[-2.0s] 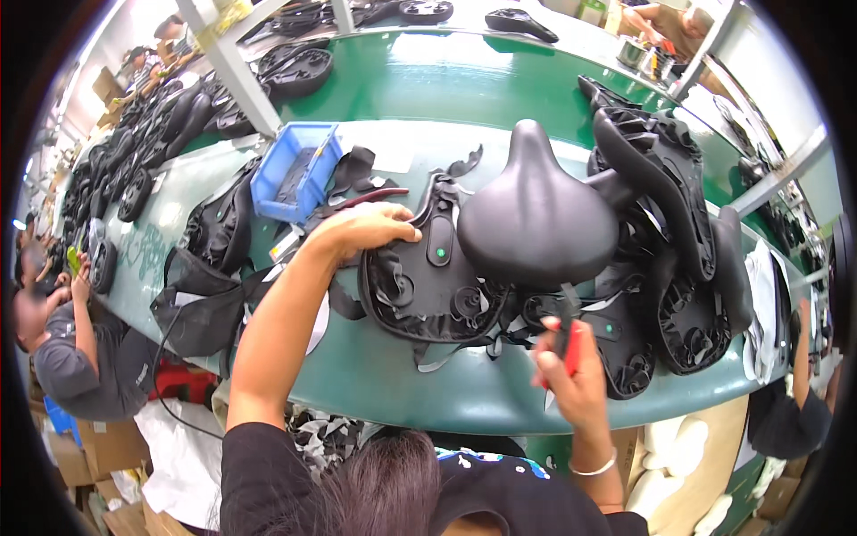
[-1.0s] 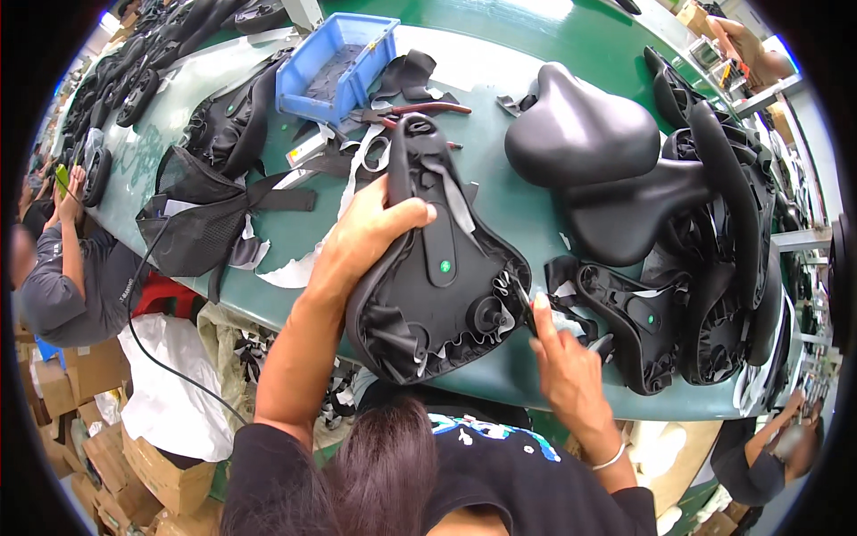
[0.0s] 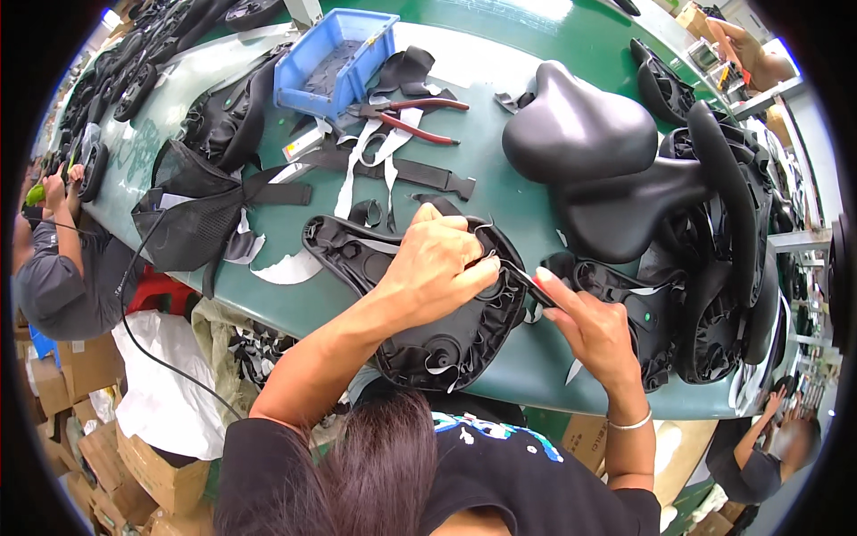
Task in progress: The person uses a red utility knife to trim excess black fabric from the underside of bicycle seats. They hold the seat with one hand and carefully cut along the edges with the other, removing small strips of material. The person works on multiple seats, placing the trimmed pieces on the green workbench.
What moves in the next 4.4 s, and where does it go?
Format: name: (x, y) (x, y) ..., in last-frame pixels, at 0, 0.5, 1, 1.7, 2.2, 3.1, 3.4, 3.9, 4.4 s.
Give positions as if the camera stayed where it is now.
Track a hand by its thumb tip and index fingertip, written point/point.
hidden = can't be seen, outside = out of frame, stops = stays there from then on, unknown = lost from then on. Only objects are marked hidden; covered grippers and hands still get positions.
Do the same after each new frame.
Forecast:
red utility knife: (533, 285) (531, 274) (523, 237) (568, 317) (572, 323) (598, 45) outside (541, 291) (551, 305)
black bicycle seat: (431, 297) (439, 289) (468, 307) (475, 324) (455, 319) outside stops
black bicycle seat: (660, 83) (660, 83) (660, 83) (660, 83) (660, 83) (628, 65) (562, 2) (401, 257) (429, 262)
black fabric strip with white backing: (485, 251) (460, 207) (400, 250) (514, 204) (456, 203) (443, 239) (443, 239) hidden hidden
left hand: (493, 263)/(451, 276) (477, 217)/(470, 202) (362, 224)/(410, 233) (543, 166)/(541, 193) (433, 239)/(420, 188) (466, 243)/(473, 220) (453, 71)/(468, 78) (356, 207)/(369, 191) (437, 209)/(435, 198)
right hand: (554, 308)/(548, 264) (538, 307)/(541, 258) (559, 251)/(527, 219) (579, 346)/(577, 296) (533, 354)/(574, 310) (603, 70)/(610, 54) outside (520, 316)/(532, 279) (561, 330)/(533, 289)

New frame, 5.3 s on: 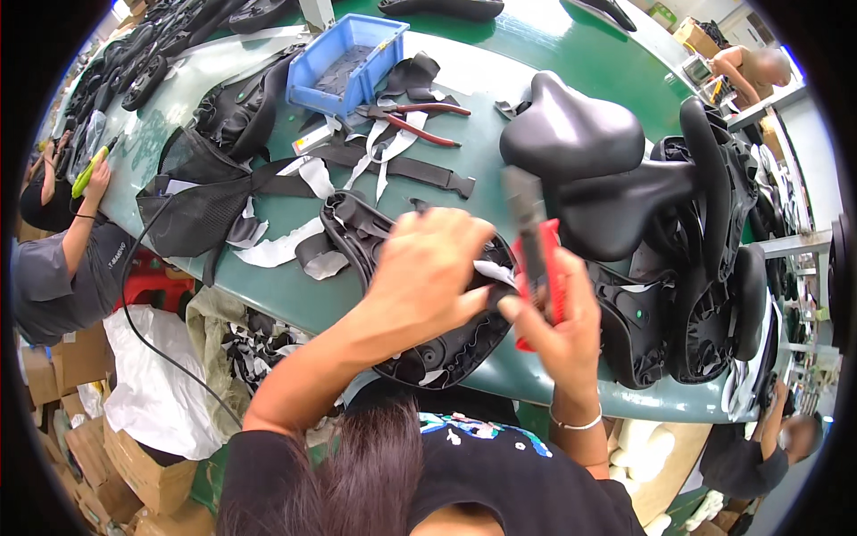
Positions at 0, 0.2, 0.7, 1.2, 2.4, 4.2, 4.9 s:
red utility knife: (538, 257) (561, 290) (538, 288) (541, 289) (521, 253) (563, 247) (552, 335)
black bicycle seat: (428, 297) (436, 297) (435, 289) (430, 279) (434, 301) (471, 303) (460, 313)
black fabric strip with white backing: (493, 273) (480, 257) (514, 241) (459, 195) (431, 129) (431, 129) hidden
black fabric strip with white backing: hidden hidden hidden hidden hidden (444, 229) (472, 188)
left hand: (470, 276)/(464, 240) (479, 273)/(473, 273) (476, 226)/(467, 218) (470, 224)/(451, 218) (439, 229)/(417, 233) (405, 190)/(415, 205) (466, 101)/(456, 141)
right hand: (523, 296)/(550, 244) (559, 313)/(562, 265) (545, 319)/(544, 271) (547, 313)/(547, 265) (521, 285)/(534, 241) (580, 276)/(562, 241) (565, 368)/(567, 321)

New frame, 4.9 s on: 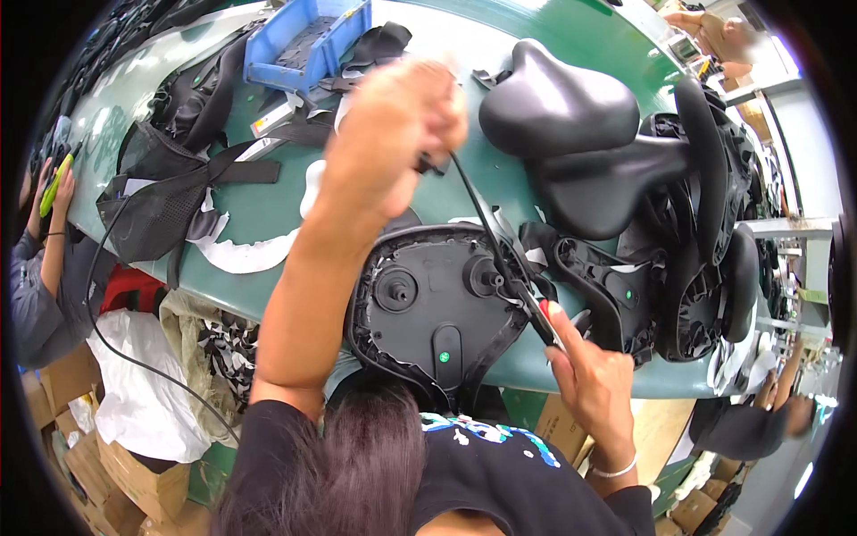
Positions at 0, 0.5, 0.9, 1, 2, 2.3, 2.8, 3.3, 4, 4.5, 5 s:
red utility knife: (540, 319) (638, 218) (536, 184) (439, 326) (525, 358) (483, 237) (546, 233) (536, 313) (540, 286) (549, 229) (542, 277)
black bicycle seat: (442, 308) (398, 255) outside stops
black bicycle seat: (556, 107) (556, 107) (568, 117) (480, 186) (408, 285) (401, 289) (418, 286) (428, 286) (428, 273) (444, 253) (446, 297)
black fabric strip with white backing: (453, 163) (520, 281) (520, 281) hidden hidden hidden hidden hidden hidden hidden hidden
black fabric strip with white backing: hidden hidden hidden hidden hidden hidden (520, 250) (507, 229) (504, 207) (427, 199) (435, 212)
left hand: (445, 63)/(433, 110) (376, 153)/(378, 154) (429, 140)/(446, 167) (395, 111)/(429, 138) (385, 218)/(369, 193) (364, 231)/(338, 208) (506, 263)/(494, 251) (495, 216)/(487, 251) (484, 195)/(479, 198) (360, 138)/(416, 162) (429, 212)/(405, 189)
right hand: (554, 354)/(555, 305) (607, 231)/(616, 204) (535, 205)/(548, 180) (490, 317)/(484, 292) (525, 379)/(537, 337) (484, 274)/(500, 218) (531, 266)/(552, 222) (538, 345)/(551, 295) (542, 318)/(550, 272) (579, 258)/(561, 221) (566, 308)/(550, 256)

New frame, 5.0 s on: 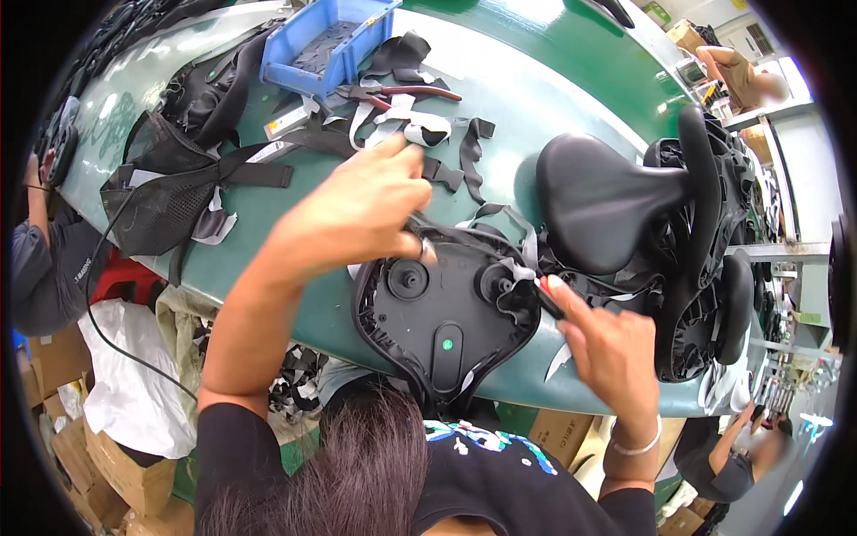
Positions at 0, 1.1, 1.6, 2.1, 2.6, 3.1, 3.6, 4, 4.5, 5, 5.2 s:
red utility knife: (546, 299) (666, 303) (658, 377) (621, 356) (540, 303) (528, 377) (579, 256) (523, 292) (531, 265) (535, 258) (556, 322)
black bicycle seat: (447, 311) (414, 287) (500, 2) stops
black bicycle seat: (619, 306) (619, 306) (642, 326) (511, 325) (436, 273) (423, 291) (426, 294) (420, 294) (422, 270) (460, 317) (459, 318)
black fabric strip with white backing: hidden hidden hidden hidden hidden hidden (513, 266) (480, 241) (473, 185) (348, 293) (153, 218)
left hand: (443, 231)/(420, 206) (432, 209)/(423, 204) (559, 336)/(598, 289) (429, 275)/(489, 238) (463, 185)/(456, 187) (412, 207)/(404, 200) (424, 251)/(410, 201) (479, 236)/(471, 244) (479, 179)/(464, 171) (264, 222)/(320, 301) (108, 153)/(133, 213)
right hand: (567, 329)/(556, 279) (641, 313)/(650, 309) (650, 364)/(659, 365) (608, 349)/(614, 342) (561, 327)/(555, 294) (529, 385)/(546, 341) (543, 283)/(567, 242) (538, 331)/(541, 288) (536, 319)/(541, 275) (573, 279)/(545, 249) (578, 348)/(568, 306)

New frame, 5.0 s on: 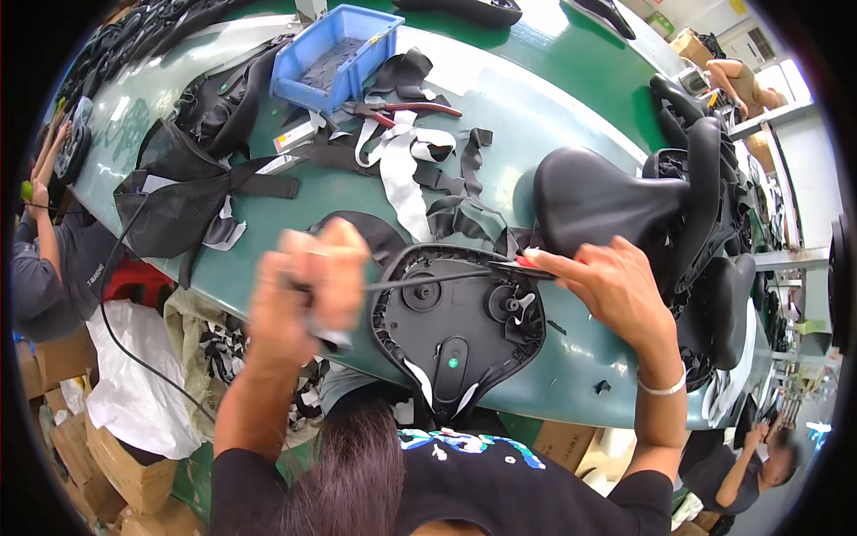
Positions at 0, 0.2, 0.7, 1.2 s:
red utility knife: (526, 267) (549, 329) (542, 327) (551, 383)
black fabric strip with white backing: (341, 297) (168, 226) (482, 166) (398, 179)
left hand: (266, 233)/(317, 305) (127, 167)/(151, 221) (493, 114)/(503, 144) (409, 202)/(394, 185)
right hand: (564, 286)/(536, 258) (572, 354)/(560, 313) (560, 359)/(557, 314) (529, 402)/(539, 374)

